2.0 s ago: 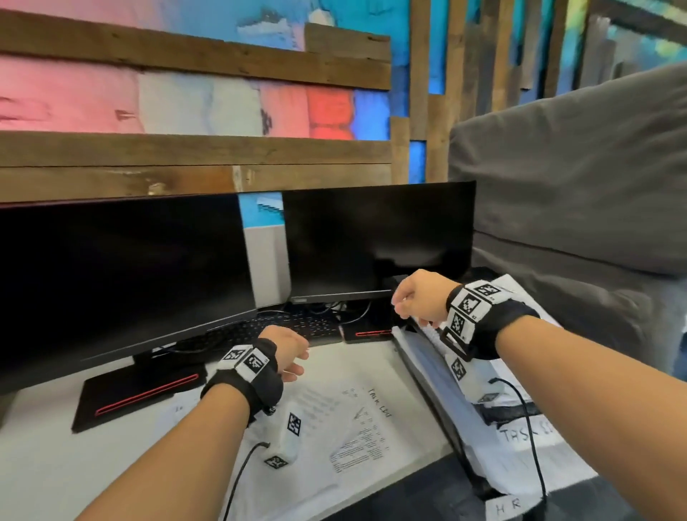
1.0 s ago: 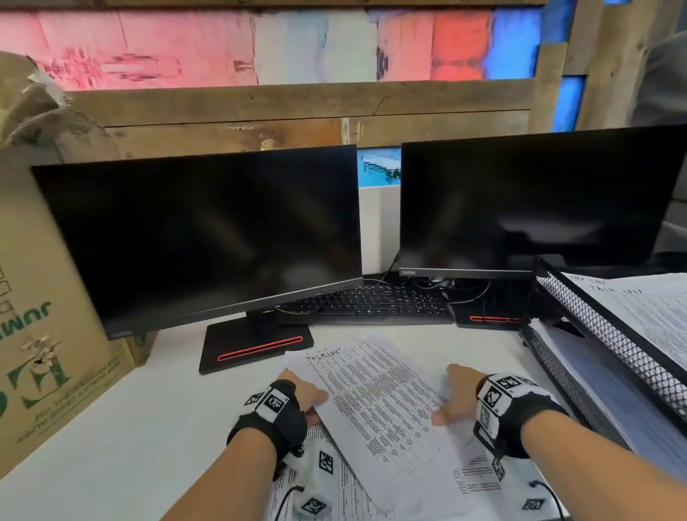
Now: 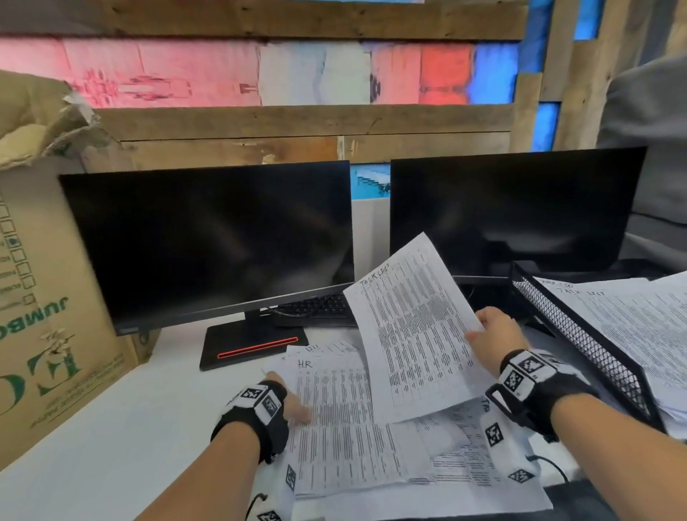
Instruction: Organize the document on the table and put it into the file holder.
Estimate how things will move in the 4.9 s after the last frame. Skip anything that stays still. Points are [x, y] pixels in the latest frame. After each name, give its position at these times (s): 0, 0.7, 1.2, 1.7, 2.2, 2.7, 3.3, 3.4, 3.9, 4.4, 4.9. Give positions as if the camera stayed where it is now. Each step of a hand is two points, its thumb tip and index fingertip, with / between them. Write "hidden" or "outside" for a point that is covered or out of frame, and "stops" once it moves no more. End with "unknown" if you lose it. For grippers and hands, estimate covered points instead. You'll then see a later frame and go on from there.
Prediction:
Task List printed sheet: [416, 328] [401, 372] [380, 391] [382, 394] [380, 404] [377, 317] [383, 318] [385, 318] [403, 304] [402, 319] [408, 315]
stack of HR table sheets: [349, 424] [340, 433] [381, 474] [383, 480] [389, 485] [302, 275] [321, 245] [326, 233] [334, 225] [338, 239] [327, 274]
left hand: [308, 415]/[273, 387] [310, 401]/[290, 388] [328, 400]/[303, 393] [324, 383]/[301, 385] [317, 378]/[299, 383] [320, 308]/[316, 295] [338, 326]/[331, 316] [335, 318]/[330, 310] [336, 298]/[339, 305] [332, 305]/[341, 316] [330, 327]/[315, 310]
right hand: [471, 331]/[470, 327] [446, 374]/[447, 366] [432, 409]/[435, 401] [436, 417]/[437, 409] [438, 418]/[435, 410] [416, 328]/[415, 313] [424, 342]/[420, 326] [428, 337]/[426, 323] [451, 318]/[457, 316] [452, 331]/[457, 327] [459, 332]/[470, 332]

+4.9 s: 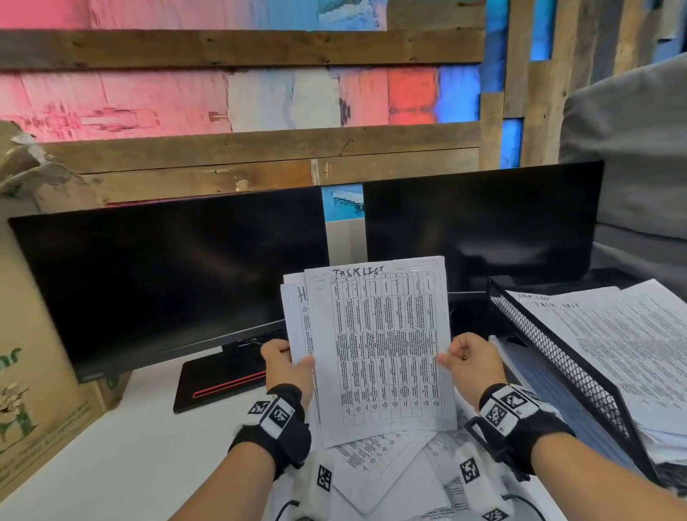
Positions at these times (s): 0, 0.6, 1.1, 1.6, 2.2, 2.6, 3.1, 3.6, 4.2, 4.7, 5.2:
Task List printed sheet: [381, 349] [376, 350] [376, 354] [375, 355] [375, 362] [362, 380] [410, 290] outside [622, 343] stops
stack of HR table sheets: [295, 312] [306, 272] [313, 272] [351, 262] [353, 270] [350, 293] [376, 384] [495, 312] [463, 355] [479, 419] [532, 433]
left hand: [307, 360]/[291, 343] [302, 330]/[314, 336] [318, 339]/[321, 348] [325, 330]/[327, 334] [329, 333]/[329, 332] [314, 341]/[314, 341] [351, 282]/[357, 300] [436, 282]/[423, 253] [407, 315]/[412, 314] [419, 350]/[424, 349] [481, 385]/[493, 382]
right hand: [440, 356]/[450, 355] [434, 354]/[443, 346] [423, 338]/[431, 327] [425, 350]/[436, 326] [433, 297]/[425, 269] [421, 331]/[417, 305] [501, 269]/[496, 271] outside [655, 354]/[647, 327] [621, 387]/[609, 370] [623, 392]/[600, 374]

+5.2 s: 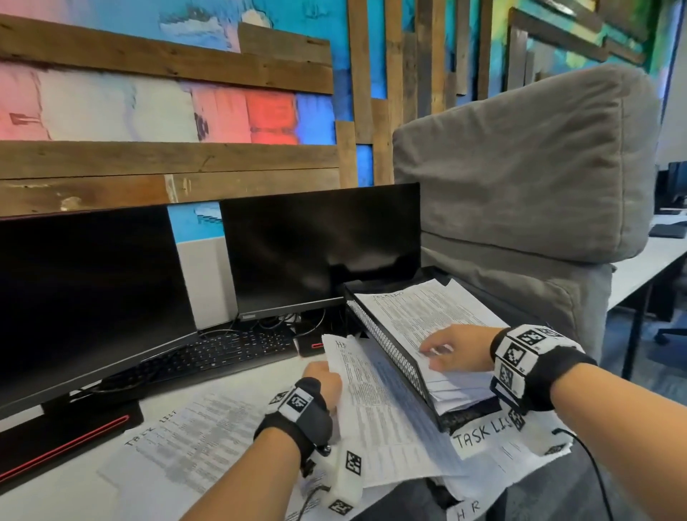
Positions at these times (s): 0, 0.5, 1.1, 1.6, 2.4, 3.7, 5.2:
stack of HR table sheets: [381, 414] [414, 422] [386, 367] stops
Task List table sheets: [199, 446] [199, 446] [199, 446] [199, 446] [182, 426] [160, 388] [173, 427]
Task List sheet with corner heading: hidden hidden hidden [313, 464] [313, 464] [313, 464] [273, 408]
left hand: [338, 382]/[348, 377] [373, 365]/[367, 351] [242, 378]/[251, 378] [162, 475]/[141, 476] [164, 449]/[146, 447] [130, 420]/[126, 399] [106, 427]/[110, 422]
right hand: [427, 363]/[417, 352] [431, 361]/[420, 346] [314, 334]/[312, 329] [271, 433]/[283, 395] [260, 452]/[276, 410] [275, 437]/[304, 382] [266, 414]/[274, 396]

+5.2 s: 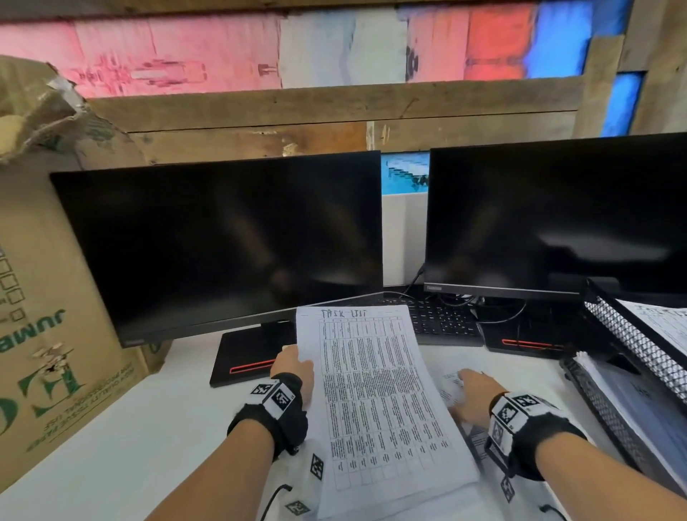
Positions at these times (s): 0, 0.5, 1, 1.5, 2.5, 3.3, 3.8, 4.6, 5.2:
Task List table sheets: [378, 403] [378, 401] [404, 371] [420, 345] [423, 353] [650, 372] [586, 379] outside outside
Task List sheet with corner heading: [456, 403] [466, 375] [493, 290] [415, 229] [475, 254] outside outside outside hidden
left hand: [305, 362]/[307, 357] [307, 355]/[309, 357] [330, 339]/[329, 344] [344, 316]/[348, 308] [347, 315]/[356, 318] [529, 281]/[537, 287] [508, 290]/[514, 294] [630, 307]/[633, 290] outside
right hand: [447, 407]/[455, 387] [498, 351]/[485, 351] [570, 321]/[553, 318] [500, 355]/[493, 348] [494, 341]/[486, 321] outside outside outside outside

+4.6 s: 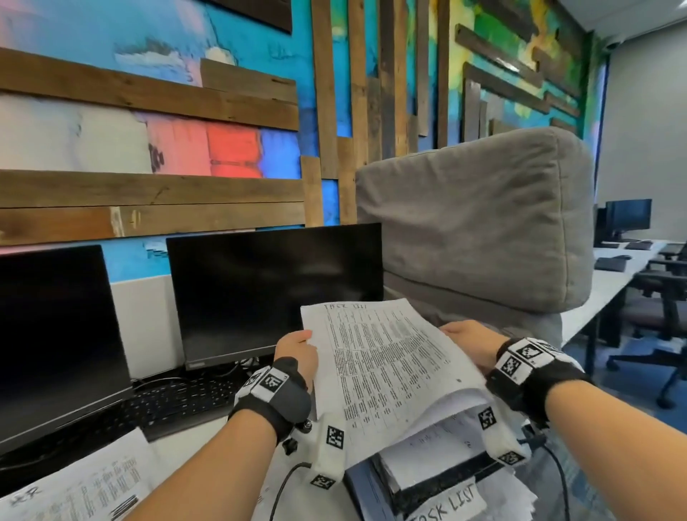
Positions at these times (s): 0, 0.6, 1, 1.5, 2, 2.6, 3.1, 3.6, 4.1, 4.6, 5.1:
Task List table sheets: [386, 365] [404, 351] [414, 374] [400, 381] [375, 374] stops
H.R. letter and table sheets: [86, 489] [86, 489] [86, 489] [86, 489] [86, 489] [86, 489] outside outside outside outside [91, 506]
creased Task List sheet: hidden hidden hidden hidden hidden outside outside outside outside outside [126, 451]
left hand: [307, 348]/[312, 334] [335, 348]/[338, 333] [361, 377]/[355, 381] [357, 374]/[354, 382] [295, 372]/[305, 366] outside outside outside outside [23, 507]/[26, 488] outside/[6, 429]
right hand: [432, 334]/[432, 348] [450, 317]/[431, 306] [437, 376]/[435, 318] [450, 388]/[418, 380] [375, 370]/[366, 363] [189, 493]/[203, 472] outside/[181, 510] [202, 433]/[197, 431] [180, 478]/[162, 470] [230, 494]/[262, 444] [236, 362]/[241, 371]

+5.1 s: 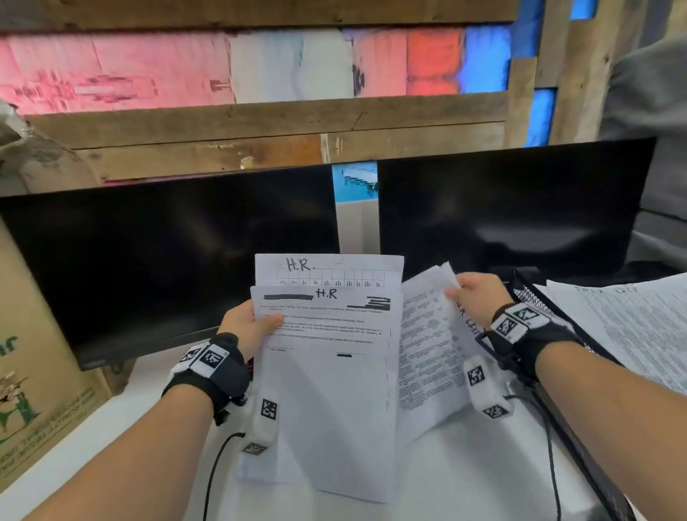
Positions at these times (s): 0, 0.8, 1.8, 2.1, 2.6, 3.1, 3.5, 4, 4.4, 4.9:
H.R. letter and table sheets: [327, 376] [317, 341] [349, 322] [372, 342] [386, 316] [543, 245] [538, 252] [497, 314] [452, 386] [493, 458]
creased Task List sheet: [435, 349] [489, 261] [372, 176] [374, 225] [472, 294] outside outside outside stops
left hand: [280, 317]/[285, 304] [277, 275]/[281, 269] [291, 265]/[294, 258] [332, 307]/[326, 293] [333, 288]/[332, 282] [474, 233]/[460, 231] [473, 244]/[458, 244] [426, 280]/[419, 281] [395, 330]/[394, 320] [433, 366]/[425, 350]
right hand: [449, 290]/[452, 300] [507, 183]/[495, 180] [437, 246]/[426, 241] [427, 286]/[420, 273] [450, 323]/[444, 303] outside outside outside outside/[683, 352] [677, 400]/[673, 377]

